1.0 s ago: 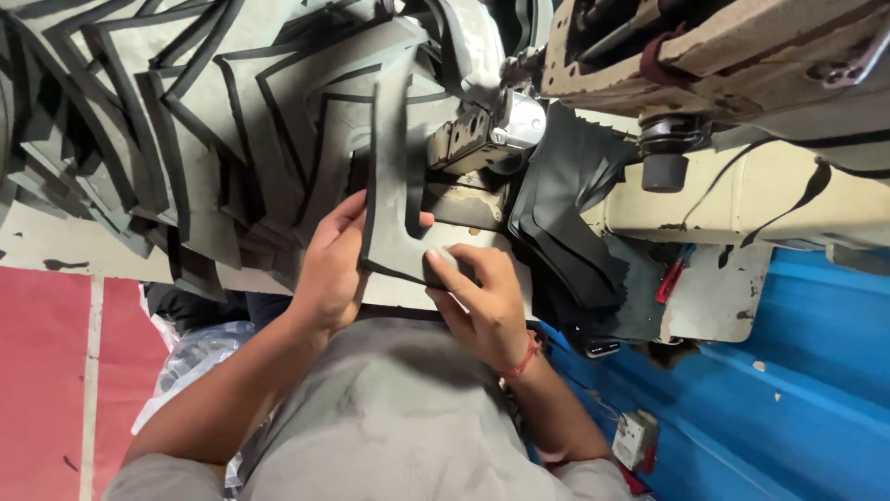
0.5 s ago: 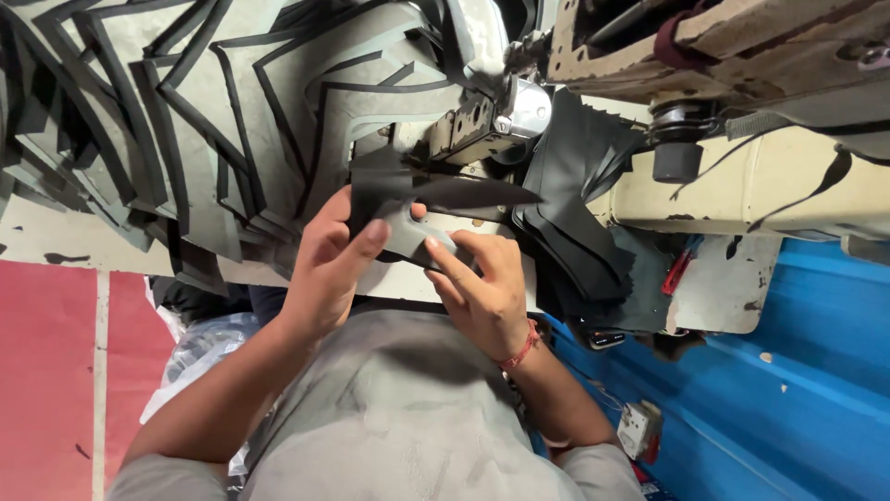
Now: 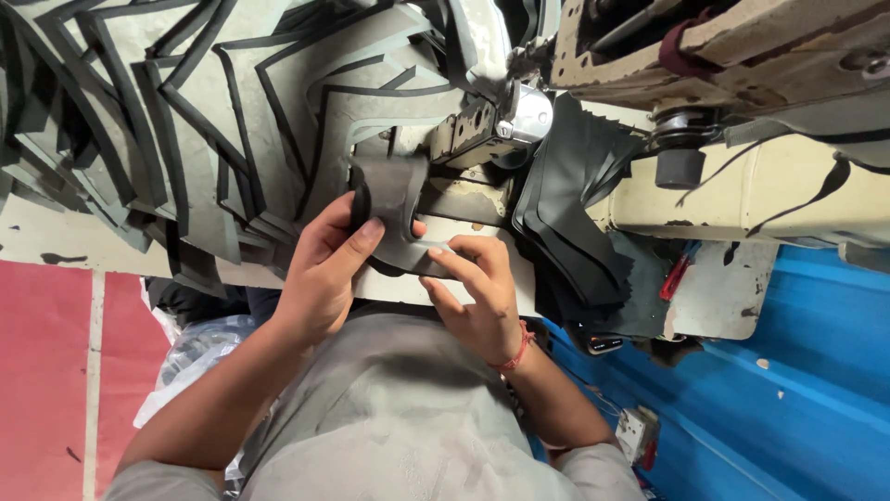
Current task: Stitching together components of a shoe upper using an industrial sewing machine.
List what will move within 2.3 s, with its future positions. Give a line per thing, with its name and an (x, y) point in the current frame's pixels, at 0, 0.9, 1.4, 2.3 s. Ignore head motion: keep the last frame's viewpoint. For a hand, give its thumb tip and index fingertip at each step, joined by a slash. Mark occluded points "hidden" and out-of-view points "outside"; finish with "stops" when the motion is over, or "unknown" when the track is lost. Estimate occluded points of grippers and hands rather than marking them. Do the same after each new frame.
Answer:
grey L-shaped shoe upper piece with black edging: (392, 212) (447, 230) (446, 218) (486, 95)
left hand: (376, 224)/(399, 207) (467, 156)/(473, 136) (475, 126)/(474, 90) (477, 148)/(464, 135)
right hand: (425, 282)/(433, 248) (456, 281)/(452, 289) (452, 281)/(445, 291) (526, 149)/(525, 162)

